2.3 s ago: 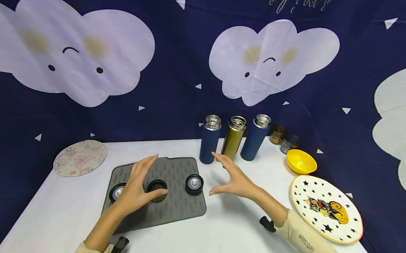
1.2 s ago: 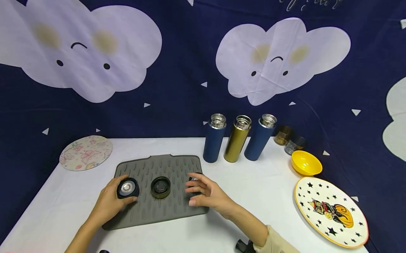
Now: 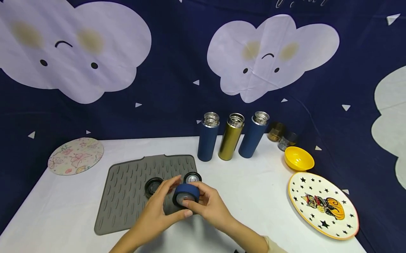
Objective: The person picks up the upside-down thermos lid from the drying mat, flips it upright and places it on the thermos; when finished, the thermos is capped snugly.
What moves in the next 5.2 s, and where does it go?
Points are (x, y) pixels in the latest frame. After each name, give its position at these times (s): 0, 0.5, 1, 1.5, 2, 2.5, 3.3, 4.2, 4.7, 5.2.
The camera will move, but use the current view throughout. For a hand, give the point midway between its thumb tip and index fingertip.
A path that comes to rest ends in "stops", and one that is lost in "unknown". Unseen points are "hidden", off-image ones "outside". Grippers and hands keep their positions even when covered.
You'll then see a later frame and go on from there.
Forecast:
blue lid with silver top: (187, 195) (186, 199) (191, 192) (184, 188) (191, 162) (219, 147) (228, 151) stops
blue thermos: (207, 138) (207, 138) (207, 138) (208, 139) (215, 152) (223, 174) stops
left hand: (187, 193) (193, 196) (202, 193) (195, 188) (201, 163) (227, 147) (233, 151) (228, 149) (231, 150) (237, 153)
right hand: (183, 195) (186, 201) (197, 184) (210, 134) (215, 144) (222, 167) stops

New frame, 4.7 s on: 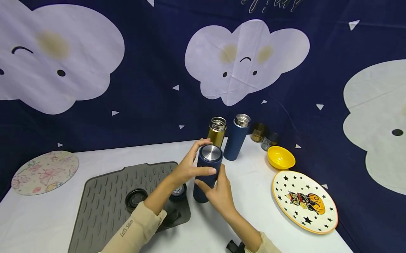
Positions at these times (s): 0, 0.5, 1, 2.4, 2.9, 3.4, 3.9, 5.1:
blue lid with silver top: (210, 156) (211, 156) (211, 156) (207, 158) (203, 132) (193, 124) stops
gold thermos lid: (136, 200) (136, 200) (136, 200) (136, 200) (136, 200) (135, 200) (139, 197) (178, 200)
blue thermos: (205, 181) (205, 182) (206, 184) (203, 182) (196, 156) (190, 147) stops
left hand: (213, 154) (219, 157) (218, 154) (212, 168) (150, 183) (136, 193) (144, 195) (178, 196)
right hand: (205, 171) (205, 172) (206, 174) (198, 176) (195, 148) (190, 141) (193, 154) (184, 198)

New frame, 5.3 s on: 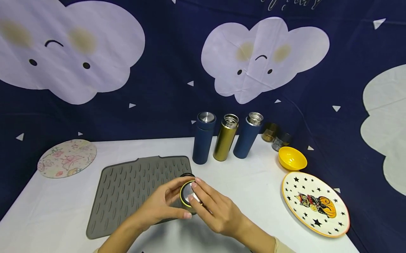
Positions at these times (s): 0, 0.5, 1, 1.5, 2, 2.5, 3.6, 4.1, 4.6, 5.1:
gold thermos lid: (190, 195) (190, 197) (183, 187) (185, 179) (201, 156) (228, 153) (229, 157) stops
gold thermos: (225, 140) (225, 140) (225, 140) (227, 139) (225, 166) (226, 177) (228, 176) (229, 177) stops
left hand: (192, 195) (200, 200) (190, 188) (193, 179) (209, 157) (233, 154) (233, 158) (234, 158) (234, 159) (231, 152)
right hand: (194, 201) (192, 208) (224, 151) (225, 135) (220, 161) (218, 174) stops

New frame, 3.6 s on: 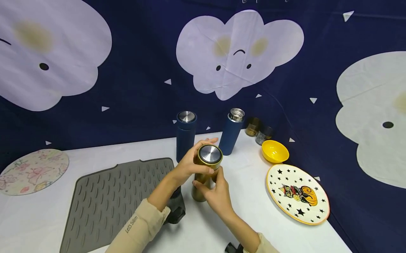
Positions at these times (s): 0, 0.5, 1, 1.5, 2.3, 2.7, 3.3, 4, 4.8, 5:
gold thermos lid: (209, 157) (209, 158) (210, 159) (210, 158) (210, 160) (209, 159) (208, 159) (208, 159) (210, 119) (211, 119)
gold thermos: (203, 181) (203, 182) (203, 183) (203, 182) (203, 183) (202, 183) (202, 183) (202, 183) (206, 140) (206, 141)
left hand: (215, 157) (216, 157) (216, 159) (212, 151) (216, 160) (215, 157) (215, 156) (217, 162) (167, 185) (173, 186)
right hand: (201, 175) (202, 175) (201, 176) (201, 175) (201, 176) (201, 176) (200, 175) (200, 175) (205, 135) (206, 135)

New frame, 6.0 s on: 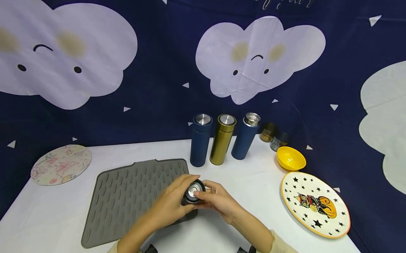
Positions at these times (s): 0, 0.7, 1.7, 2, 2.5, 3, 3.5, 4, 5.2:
blue lid with black display top: (195, 192) (201, 190) (195, 192) (193, 194) (194, 171) (220, 151) (236, 155) stops
blue thermos: (245, 138) (245, 138) (245, 138) (246, 137) (234, 166) (227, 177) (228, 179) stops
left hand: (199, 191) (198, 190) (202, 193) (200, 194) (200, 170) (225, 148) (241, 154) (237, 152) (238, 150)
right hand: (193, 191) (204, 189) (248, 137) (245, 135) (232, 161) (224, 172) stops

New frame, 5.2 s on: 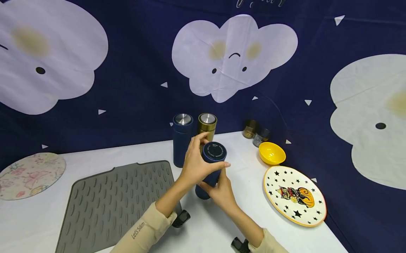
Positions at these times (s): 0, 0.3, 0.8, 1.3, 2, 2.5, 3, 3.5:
blue lid with black display top: (214, 153) (214, 153) (214, 153) (213, 154) (213, 153) (213, 154) (209, 156) (230, 124)
blue thermos: (208, 179) (207, 180) (207, 179) (207, 179) (206, 179) (207, 179) (205, 179) (222, 145)
left hand: (218, 148) (217, 146) (221, 152) (220, 155) (218, 148) (220, 154) (216, 166) (181, 177)
right hand: (206, 172) (206, 171) (206, 172) (206, 173) (205, 172) (204, 173) (203, 175) (222, 143)

